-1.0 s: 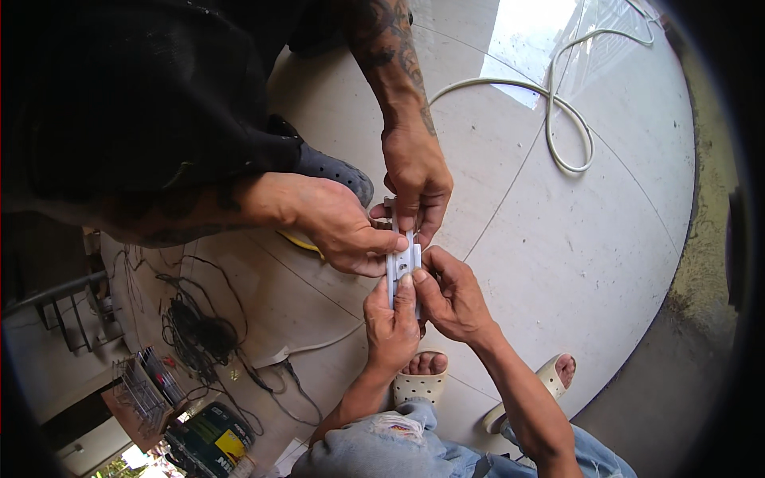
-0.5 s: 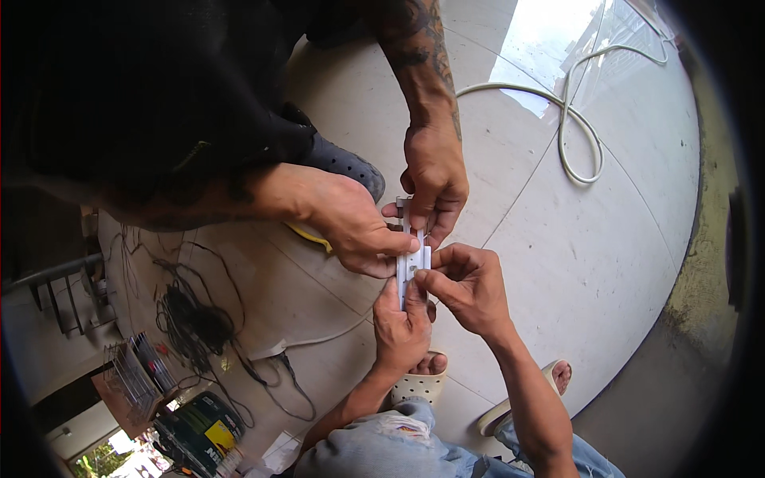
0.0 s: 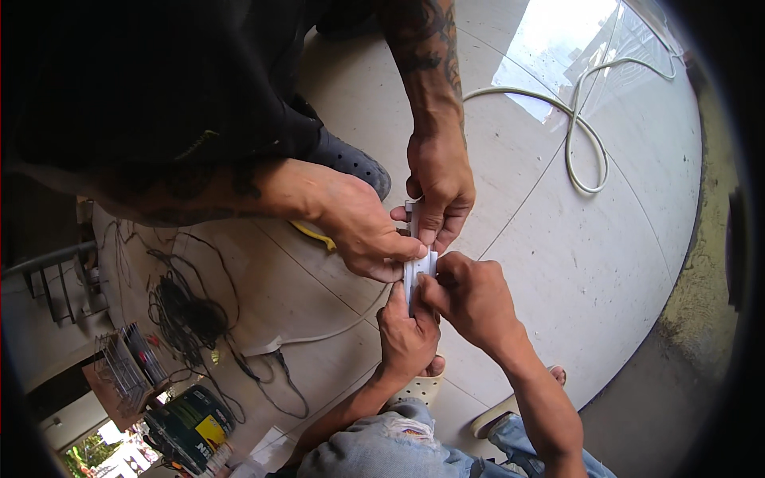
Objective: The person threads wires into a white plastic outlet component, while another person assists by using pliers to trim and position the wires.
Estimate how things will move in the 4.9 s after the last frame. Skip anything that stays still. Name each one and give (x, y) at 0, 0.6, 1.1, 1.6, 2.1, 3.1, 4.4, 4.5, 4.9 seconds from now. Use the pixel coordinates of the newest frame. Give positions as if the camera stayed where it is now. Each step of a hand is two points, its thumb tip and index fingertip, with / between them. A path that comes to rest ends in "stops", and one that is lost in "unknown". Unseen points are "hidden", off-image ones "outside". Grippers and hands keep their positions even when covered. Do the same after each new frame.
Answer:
left hand: (428, 288)/(424, 282) (438, 297)/(420, 287) (428, 294)/(420, 293) (432, 297)/(422, 294) (436, 302)/(423, 298) (434, 302)/(423, 296) (448, 310)/(425, 298) (446, 311)/(426, 303) (449, 307)/(431, 301)
right hand: (425, 282)/(444, 279) (418, 283)/(439, 281) (418, 286)/(438, 286) (414, 300)/(423, 285) (416, 299)/(422, 288) (415, 300)/(426, 292) (430, 296)/(441, 277) (433, 297)/(442, 277) (430, 299)/(440, 284)

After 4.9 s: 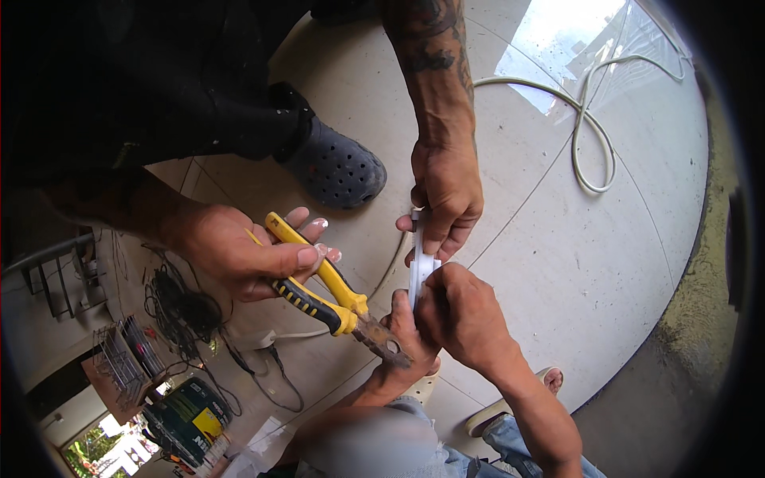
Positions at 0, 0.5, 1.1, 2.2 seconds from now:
left hand: (444, 309)/(426, 302) (425, 306)/(430, 303) (442, 310)/(426, 308) (430, 292)/(427, 304)
right hand: (425, 301)/(435, 285) (430, 306)/(437, 288) (435, 308)/(443, 289) (438, 267)/(429, 284)

